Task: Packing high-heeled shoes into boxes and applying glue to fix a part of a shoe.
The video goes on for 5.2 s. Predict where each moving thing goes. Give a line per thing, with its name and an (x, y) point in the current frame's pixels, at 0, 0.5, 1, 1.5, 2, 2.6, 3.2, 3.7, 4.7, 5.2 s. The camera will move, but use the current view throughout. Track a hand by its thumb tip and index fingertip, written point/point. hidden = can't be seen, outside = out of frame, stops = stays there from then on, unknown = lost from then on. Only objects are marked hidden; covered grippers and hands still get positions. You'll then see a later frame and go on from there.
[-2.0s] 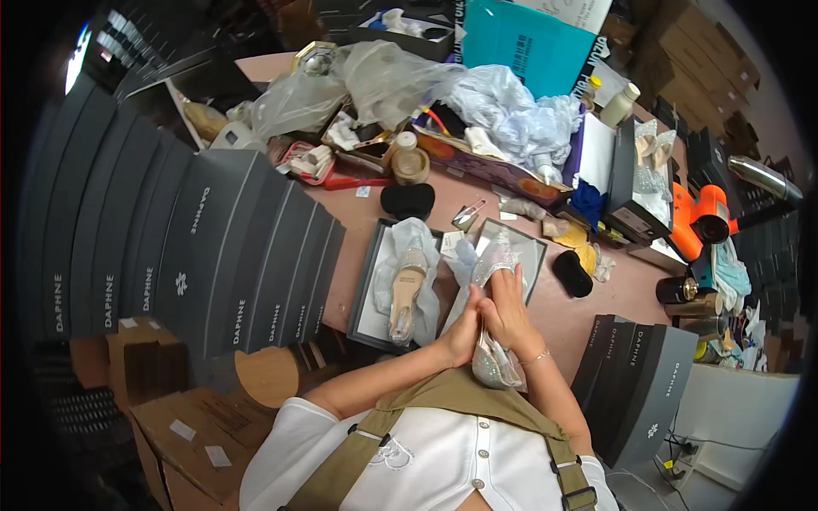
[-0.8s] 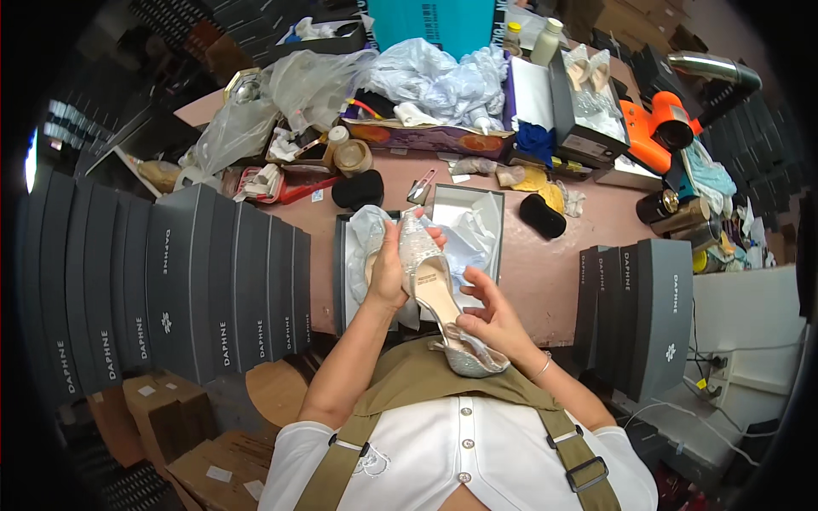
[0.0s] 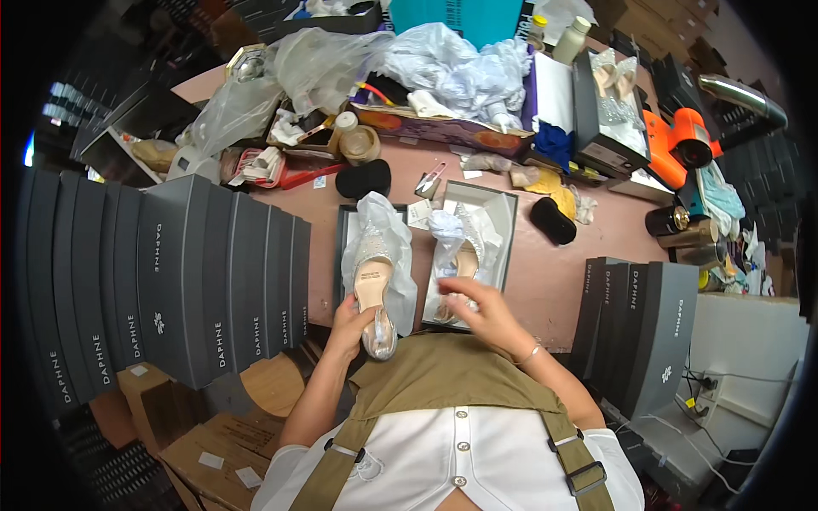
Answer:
silver glitter high-heeled shoe: (463, 266) (463, 266) (463, 266) (463, 266) (463, 266) (463, 266) (463, 266) (459, 273) (475, 270) (436, 269)
silver glitter high-heeled shoe: (373, 289) (434, 293) (433, 312) (447, 310) (452, 310) (458, 286) (427, 287) (394, 254) (417, 268) (397, 274)
left hand: (378, 304)/(373, 289) (437, 299)/(429, 273) (395, 232)/(425, 234) (421, 296)/(433, 280) (439, 311)/(442, 289) (449, 307)/(442, 284) (435, 293)/(433, 283) (396, 273)/(401, 258) (422, 276)/(429, 266) (438, 262)/(447, 260)
right hand: (450, 302)/(442, 285) (402, 268)/(413, 261) (394, 306)/(411, 276) (425, 287)/(432, 274) (438, 292)/(438, 282) (472, 267)/(442, 271) (483, 270)/(464, 263) (466, 298)/(460, 289) (486, 262)/(471, 264) (469, 247)/(472, 259)

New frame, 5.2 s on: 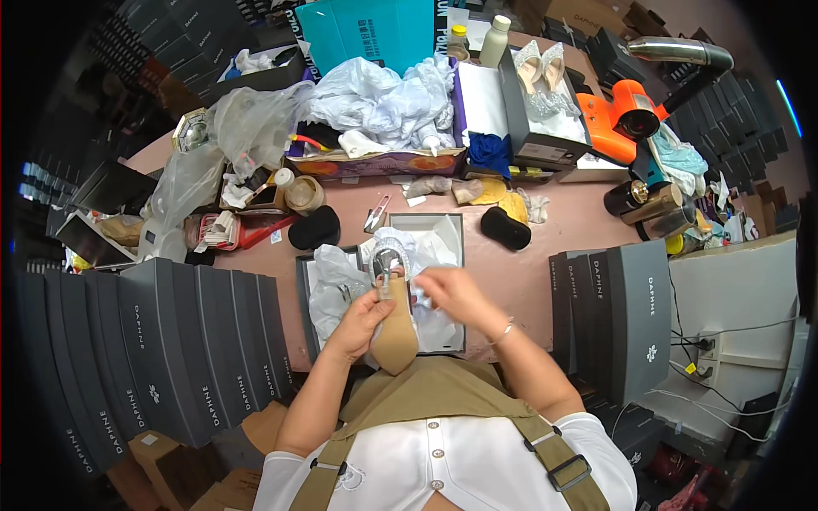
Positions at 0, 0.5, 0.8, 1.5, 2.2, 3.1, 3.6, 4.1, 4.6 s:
silver glitter high-heeled shoe: (392, 304) (395, 285) (377, 294) (359, 328) (416, 327) (447, 345) stops
black oval sponge: (505, 227) (480, 217) (433, 303) (476, 233) (502, 241) stops
translucent white plastic bag: (428, 262) (428, 262) (428, 262) (428, 262) (417, 232) (383, 306) (415, 299) (557, 241) (506, 257)
translucent white plastic bag: hidden hidden hidden hidden hidden (386, 300) (409, 296) (341, 273) (367, 293)
left hand: (391, 298)/(401, 294) (413, 300)/(407, 290) (395, 315)/(392, 296) (363, 327)/(371, 304) (417, 349)/(431, 342) (369, 262)/(361, 248) (389, 295)/(399, 296) (307, 268)/(317, 255) (348, 270)/(348, 250)
right hand: (418, 279)/(425, 289) (489, 237)/(489, 206) (457, 300)/(438, 283) (489, 253)/(481, 231) (451, 267)/(445, 251) (495, 321)/(502, 299) (457, 282)/(444, 297) (583, 243)/(572, 232) (518, 248)/(514, 225)

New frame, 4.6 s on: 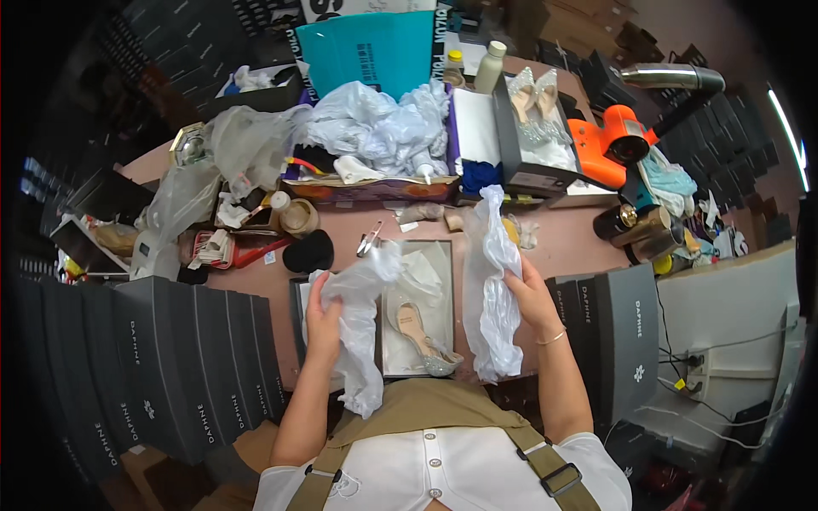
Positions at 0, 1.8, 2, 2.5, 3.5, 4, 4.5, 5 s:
translucent white plastic bag: (492, 284) (391, 338) (390, 332) (391, 335) (415, 299) (433, 320) (408, 358) (408, 364)
translucent white plastic bag: (358, 319) (299, 182) (293, 177) (298, 164) stops
left hand: (338, 296)/(338, 277) (339, 177)/(339, 177) (346, 182)/(341, 172) (344, 180)/(341, 181) (331, 179)/(328, 179) (397, 316)/(426, 307) (354, 359)/(354, 347) (351, 355)/(367, 333)
right hand: (505, 273)/(500, 251) (422, 332)/(411, 312) (432, 315)/(416, 296) (434, 321)/(428, 306) (452, 281)/(449, 271) (463, 285)/(458, 272) (481, 340)/(480, 331) (422, 359)/(416, 339)

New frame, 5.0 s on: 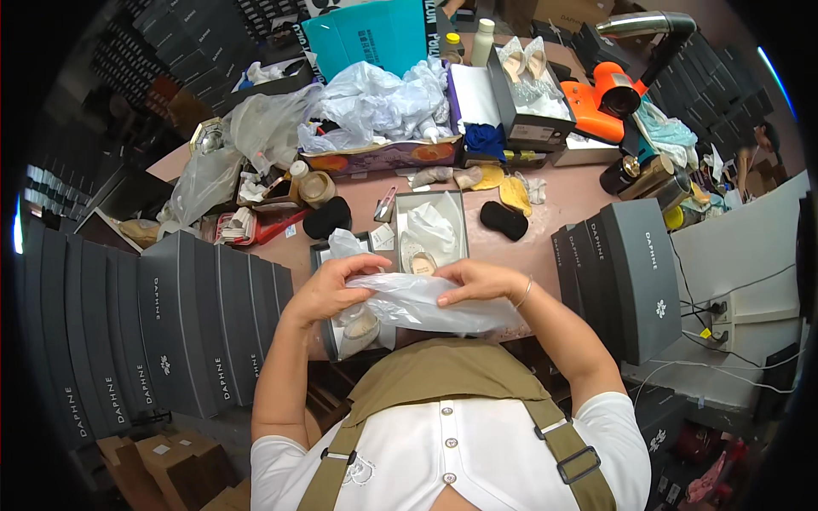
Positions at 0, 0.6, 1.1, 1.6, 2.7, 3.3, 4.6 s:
silver glitter high-heeled shoe: (359, 323) (359, 323) (359, 323) (359, 323) (359, 323) (375, 287) (345, 322)
translucent white plastic bag: (428, 303) (460, 210) (417, 209) (401, 212) (402, 303) (456, 254) (422, 260)
left hand: (371, 294)/(386, 272) (374, 265)/(377, 256) (393, 205)/(406, 205) (415, 274)/(397, 223) (353, 302)/(350, 286) (390, 303)/(367, 284) (385, 243)/(390, 235)
right hand: (441, 296)/(435, 281) (507, 250)/(510, 244) (461, 341)/(456, 326) (468, 269)/(443, 244) (427, 286)/(423, 273) (477, 259)/(475, 253) (465, 259)/(462, 254)

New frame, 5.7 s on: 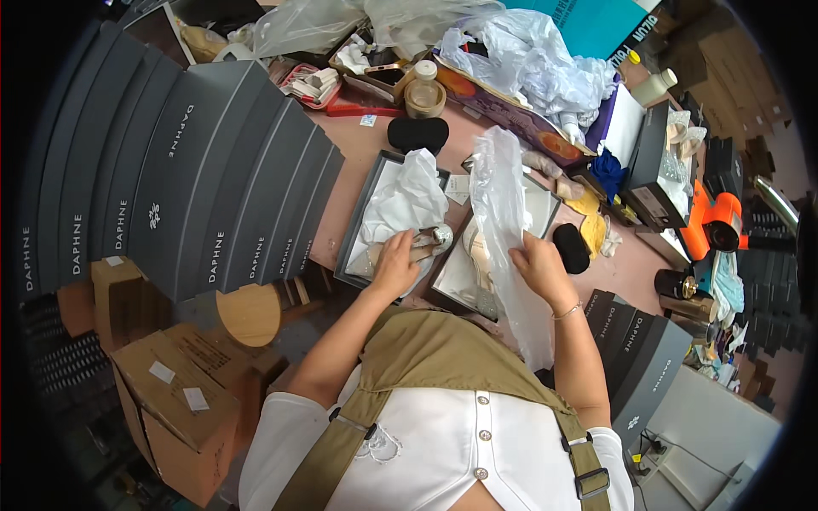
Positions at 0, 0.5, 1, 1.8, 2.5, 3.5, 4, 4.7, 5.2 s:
silver glitter high-heeled shoe: (409, 249) (379, 247) (464, 293) (439, 343) (439, 343) (431, 312) (432, 301) (422, 305) (418, 307)
translucent white plastic bag: (507, 236) (515, 227) (494, 144) (484, 219) (476, 252) (469, 270) (475, 270) (491, 277) (488, 266)
left hand: (414, 260)/(411, 230) (396, 271)/(392, 254) (430, 336)/(458, 340) (465, 279)/(471, 294) (457, 274)/(466, 255) (451, 299)/(457, 293) (443, 295)/(454, 274) (437, 292)/(455, 263) (439, 295)/(460, 266)
right hand: (515, 253)/(520, 244) (520, 247)/(522, 238) (502, 217)/(503, 209) (497, 293)/(498, 257) (502, 307)/(505, 292) (525, 300)/(519, 293) (533, 287)/(526, 280) (548, 311)/(535, 300) (545, 306)/(532, 294)

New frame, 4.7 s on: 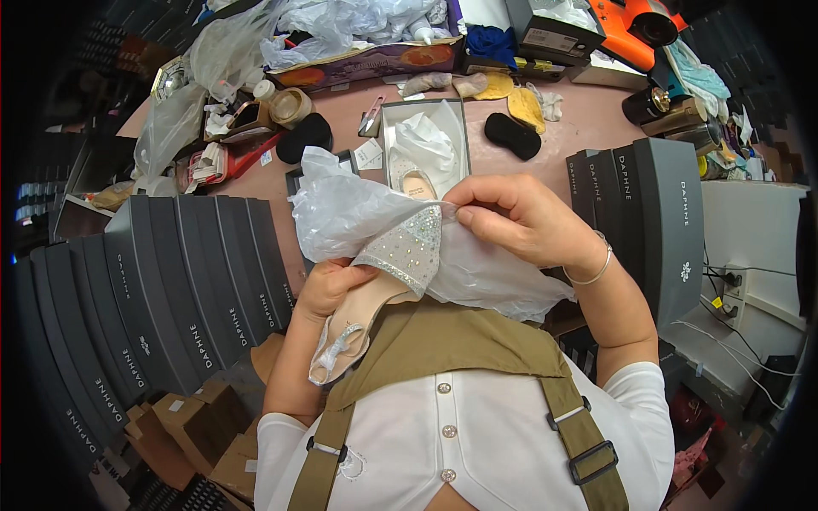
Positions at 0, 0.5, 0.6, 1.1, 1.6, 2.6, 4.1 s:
silver glitter high-heeled shoe: (381, 284) (381, 288) (380, 289) (382, 282) (396, 337) (381, 276) (399, 281)
translucent white plastic bag: (390, 224) (384, 215) (383, 215) (432, 228) (372, 229) (445, 177) (410, 149)
left hand: (373, 266)/(379, 228) (379, 267)/(387, 228) (380, 268)/(390, 230) (371, 262)/(377, 228) (391, 306)/(409, 281) (364, 247)/(377, 216) (371, 220)/(399, 219)
right hand: (465, 218)/(446, 216) (459, 215)/(442, 212) (453, 214)/(437, 212) (435, 195)/(413, 182) (427, 283)/(390, 256) (410, 162)/(413, 148) (423, 30)/(443, 14)

